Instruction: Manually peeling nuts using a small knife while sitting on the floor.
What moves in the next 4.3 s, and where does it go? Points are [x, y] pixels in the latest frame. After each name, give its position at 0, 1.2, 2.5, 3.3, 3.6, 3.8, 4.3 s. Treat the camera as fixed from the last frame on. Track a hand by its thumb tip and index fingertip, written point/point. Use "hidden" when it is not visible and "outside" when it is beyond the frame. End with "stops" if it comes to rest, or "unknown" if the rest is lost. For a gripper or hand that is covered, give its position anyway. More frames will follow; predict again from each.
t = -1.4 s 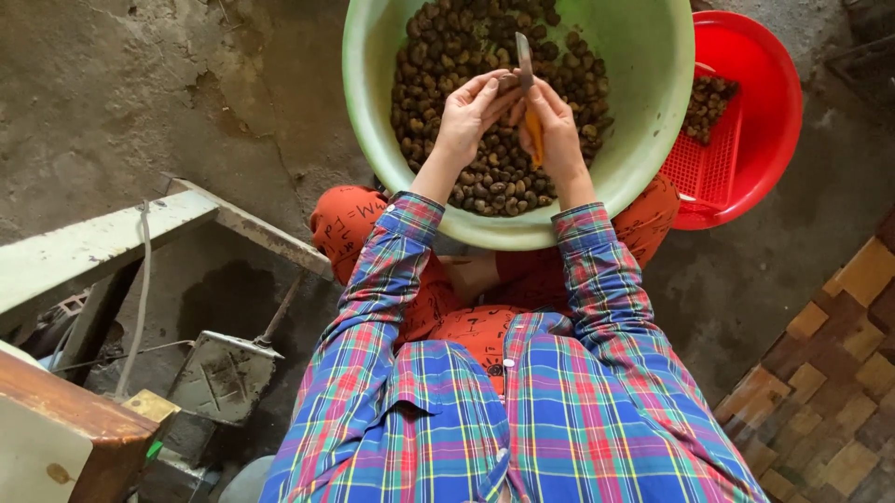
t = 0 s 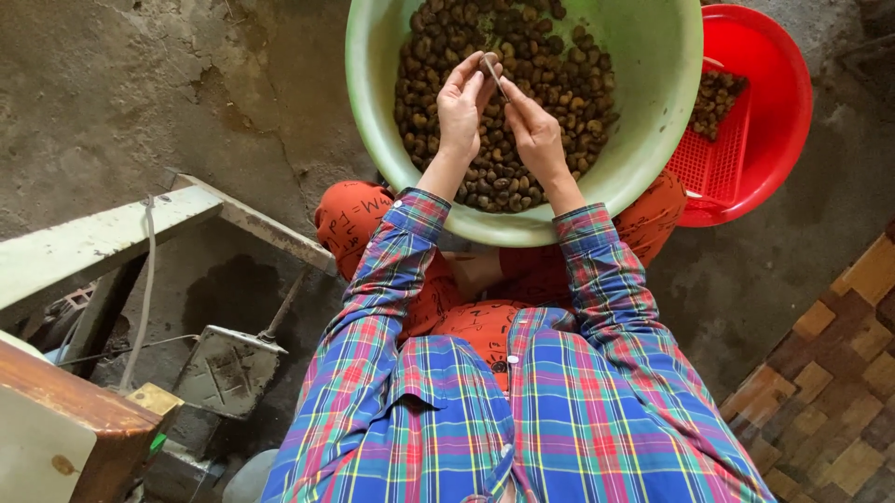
small knife with orange handle: [503, 92] [500, 93] [520, 96] [527, 95] [516, 103] [503, 105] [501, 122]
small brown nut: [489, 61] [489, 65] [495, 73] [495, 70] [495, 74] [479, 91] [474, 92]
left hand: [479, 73]/[480, 52] [482, 73]/[482, 52] [491, 84]/[489, 54] [492, 84]/[489, 51] [479, 69]/[494, 58] [455, 58]/[494, 61] [445, 56]/[481, 65]
right hand: [505, 113]/[500, 82] [509, 113]/[504, 82] [525, 106]/[525, 106] [532, 106]/[531, 114] [521, 110]/[520, 110] [506, 117]/[506, 117] [507, 126]/[507, 120]

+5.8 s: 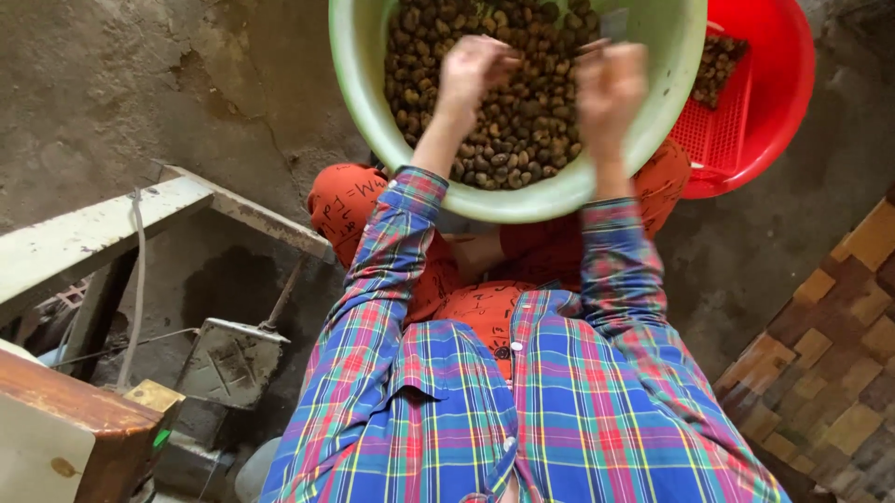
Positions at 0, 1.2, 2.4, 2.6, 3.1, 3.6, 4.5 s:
small knife with orange handle: [604, 49] [544, 91] [533, 78] [523, 80] [519, 69] [525, 73] [524, 74]
left hand: [490, 40]/[501, 42] [501, 65]/[504, 52] [509, 67]/[510, 58] [503, 60]/[502, 53] [501, 55]/[503, 47] [500, 65]/[503, 51] [492, 79]/[478, 43]
right hand: [595, 57]/[594, 52] [554, 80]/[539, 62] [544, 66]/[529, 52] [531, 69]/[516, 54] [529, 57]/[515, 55] [534, 63]/[518, 49] [525, 70]/[511, 59]

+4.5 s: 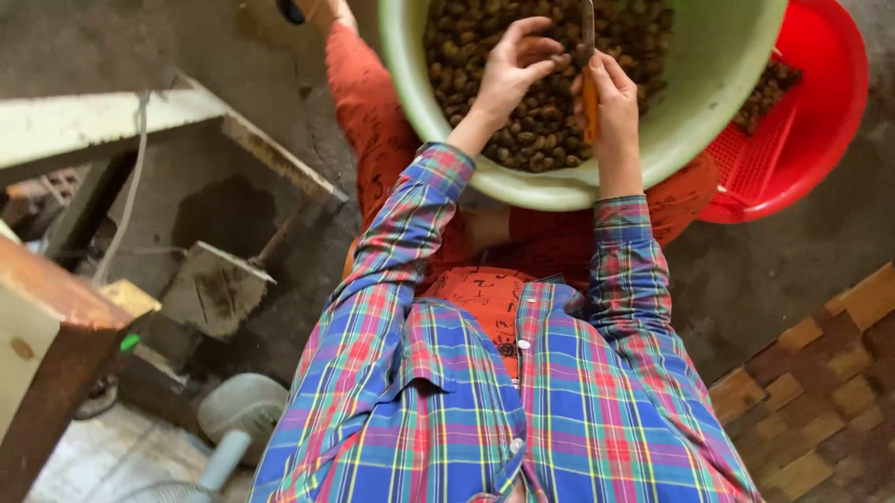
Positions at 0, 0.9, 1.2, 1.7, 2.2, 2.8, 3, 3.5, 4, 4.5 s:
small knife with orange handle: [589, 67] [582, 79] [580, 79] [702, 80] [758, 104] [608, 73] [605, 73] [591, 84] [608, 86] [610, 82]
small brown nut: hidden hidden hidden hidden hidden [543, 25] [576, 41] [579, 72] [586, 61] [590, 63]
left hand: [551, 66]/[547, 23] [539, 66]/[541, 41] [547, 73]/[548, 34] [515, 11]/[512, 16] [505, 58]/[515, 32] [537, 23]/[550, 1] [565, 37]/[574, 23] [575, 69]/[586, 54] [575, 66]/[587, 51] [580, 65]/[581, 45]
right hand: [591, 63]/[579, 48] [590, 70]/[573, 53] [588, 69]/[572, 54] [689, 69]/[697, 65] [739, 102]/[758, 83] [621, 68]/[603, 44] [621, 70]/[613, 38] [603, 80]/[595, 52] [621, 80]/[606, 59] [619, 78]/[605, 64]

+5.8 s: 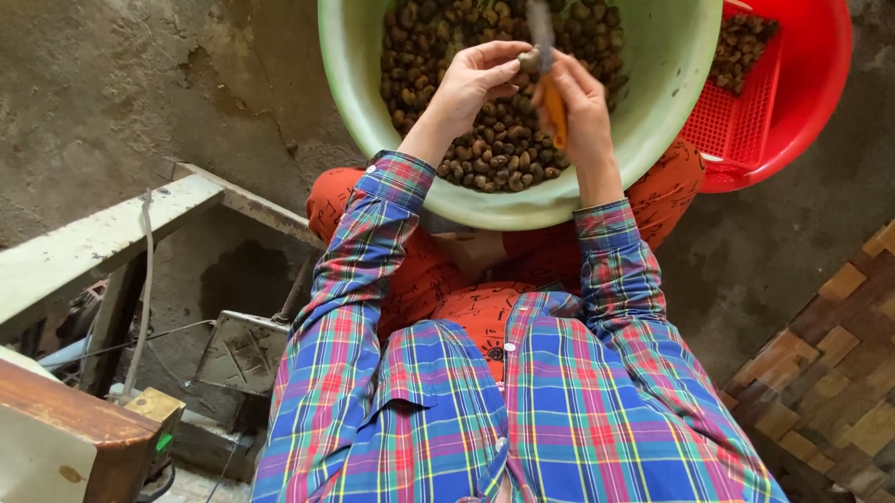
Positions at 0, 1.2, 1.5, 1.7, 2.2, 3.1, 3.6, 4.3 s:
small knife with orange handle: [548, 75] [540, 75] [540, 62] [541, 70] [545, 73] [548, 75] [777, 47] [517, 45]
left hand: [517, 65]/[525, 45] [519, 57]/[530, 52] [521, 57]/[525, 51] [520, 55]/[523, 49] [516, 52]/[520, 45] [521, 72]/[508, 13] [499, 79]/[512, 55] [501, 124]/[498, 115]
right hand: [556, 67]/[539, 46] [549, 67]/[540, 35] [546, 67]/[537, 44] [545, 68]/[537, 40] [552, 64]/[538, 39] [551, 65]/[537, 52] [745, 33]/[768, 27] [525, 44]/[527, 29]

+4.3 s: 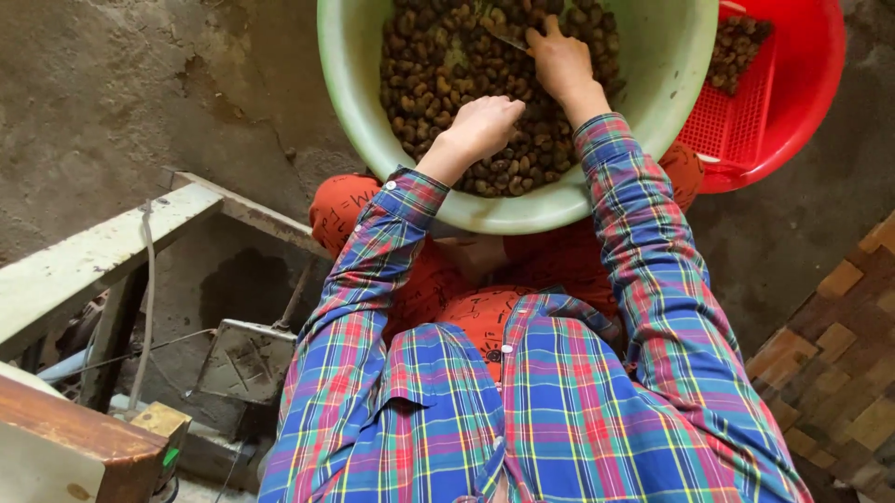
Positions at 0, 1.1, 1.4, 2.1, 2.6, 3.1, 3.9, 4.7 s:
small knife with orange handle: [526, 47] [571, 50] [560, 68] [560, 77] [551, 84] [565, 78] [555, 84] [549, 85]
small brown nut: hidden hidden [535, 46] [529, 50] [544, 60] [549, 65] [547, 63] [528, 39]
left hand: [510, 127]/[507, 117] [538, 69]/[551, 55] [521, 58]/[524, 40] [517, 58]/[522, 30] [532, 67]/[534, 53] [536, 72]/[541, 64] [536, 64]/[536, 63] [521, 49]/[519, 41]
right hand: [534, 47]/[535, 32] [550, 55]/[554, 55] [572, 67]/[565, 38] [573, 69]/[560, 43] [563, 74]/[557, 43] [576, 68]/[556, 50] [575, 69]/[557, 47] [556, 82]/[546, 60]

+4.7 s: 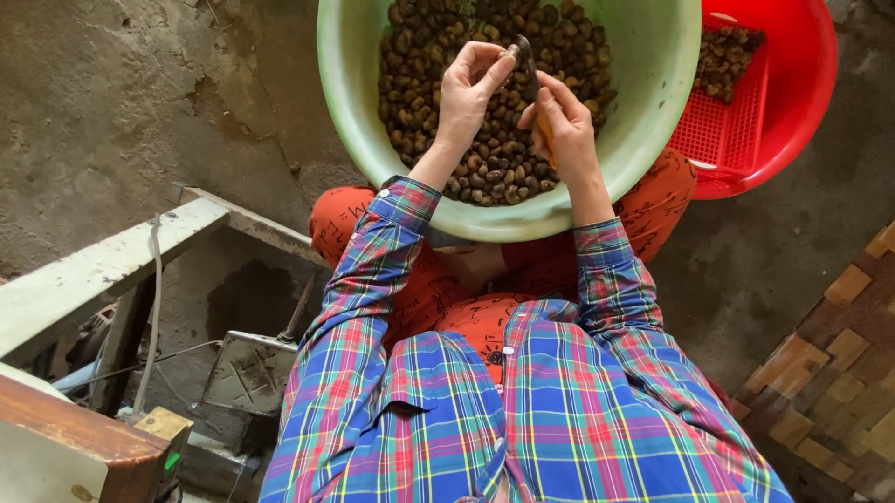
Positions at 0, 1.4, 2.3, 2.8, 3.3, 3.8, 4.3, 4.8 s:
small knife with orange handle: [536, 96] [563, 90] [560, 89] [546, 100] [569, 88] [537, 103] [558, 93] [769, 73]
small brown nut: [513, 53] [531, 72] [547, 78] [537, 77] [540, 77] [521, 81] [537, 77] hidden
left hand: [508, 63]/[506, 55] [522, 73]/[523, 74] [540, 88]/[534, 82] [528, 79]/[534, 76] [532, 82]/[531, 73] [527, 89]/[521, 43] [530, 87]/[528, 52] [522, 138]/[545, 130]
right hand: [543, 93]/[532, 73] [573, 78]/[551, 68] [570, 82]/[547, 70] [561, 87]/[545, 63] [579, 77]/[555, 65] [547, 91]/[533, 71] [566, 76]/[536, 73] [747, 47]/[754, 59]

